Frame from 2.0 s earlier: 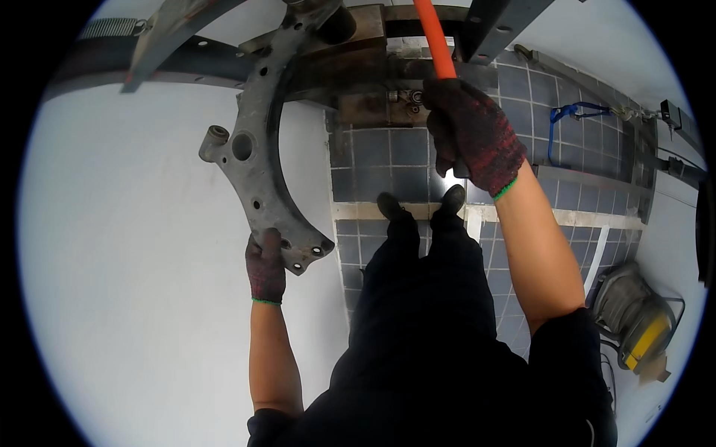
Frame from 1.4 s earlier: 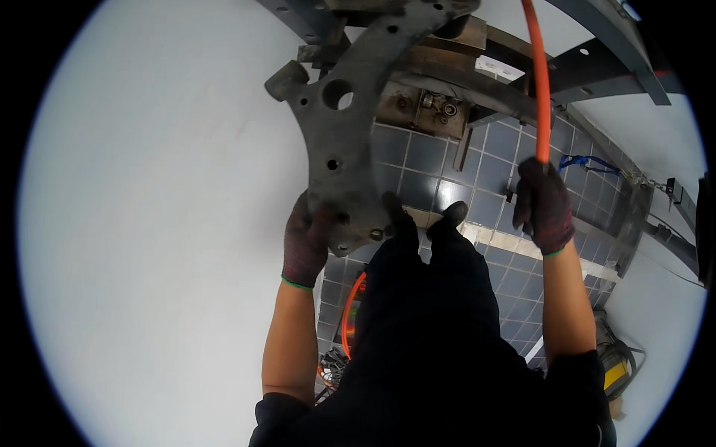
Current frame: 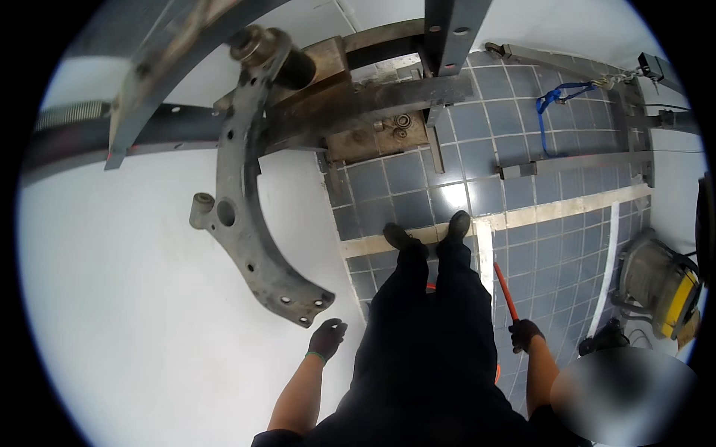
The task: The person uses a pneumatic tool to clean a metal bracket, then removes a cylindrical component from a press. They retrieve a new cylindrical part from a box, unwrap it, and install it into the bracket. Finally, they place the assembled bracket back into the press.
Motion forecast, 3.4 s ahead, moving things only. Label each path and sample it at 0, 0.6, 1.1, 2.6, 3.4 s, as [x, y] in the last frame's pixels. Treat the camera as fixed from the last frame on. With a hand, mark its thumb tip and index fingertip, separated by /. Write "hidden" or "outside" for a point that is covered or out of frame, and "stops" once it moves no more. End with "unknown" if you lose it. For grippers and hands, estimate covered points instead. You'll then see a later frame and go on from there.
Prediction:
orange pump handle with black grip: [508, 298] [519, 283] [500, 223] [598, 157] hidden
left hand: [346, 326]/[342, 323] [369, 339]/[358, 332] [406, 313]/[395, 293] [264, 35]/[263, 35] [154, 72]/[161, 64]
right hand: [506, 338]/[507, 341] [518, 312]/[517, 316] [535, 300]/[533, 281] [591, 403]/[632, 376] unknown

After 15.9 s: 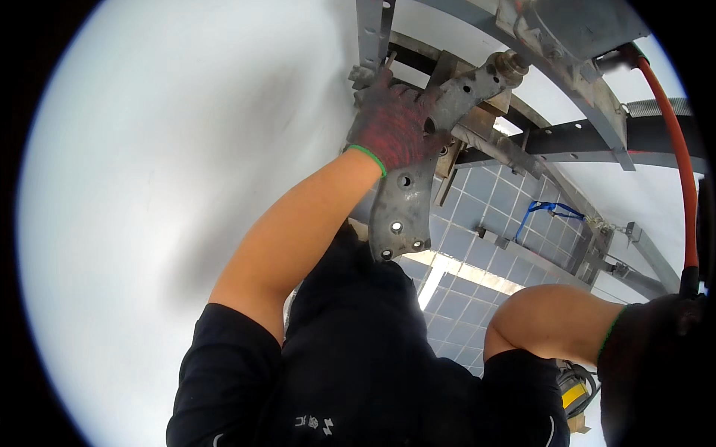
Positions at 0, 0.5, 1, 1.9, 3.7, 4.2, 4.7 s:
orange pump handle with black grip: [685, 168] [672, 173] [677, 185] [677, 187] hidden hidden [675, 158]

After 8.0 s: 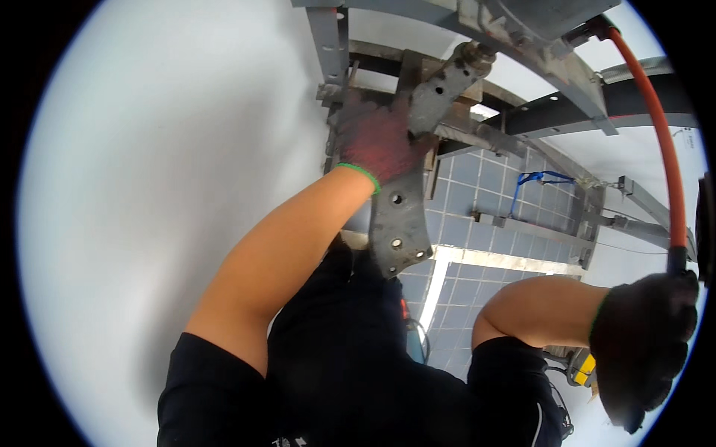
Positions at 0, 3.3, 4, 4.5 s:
orange pump handle with black grip: [668, 145] [683, 151] [675, 155] [673, 150]

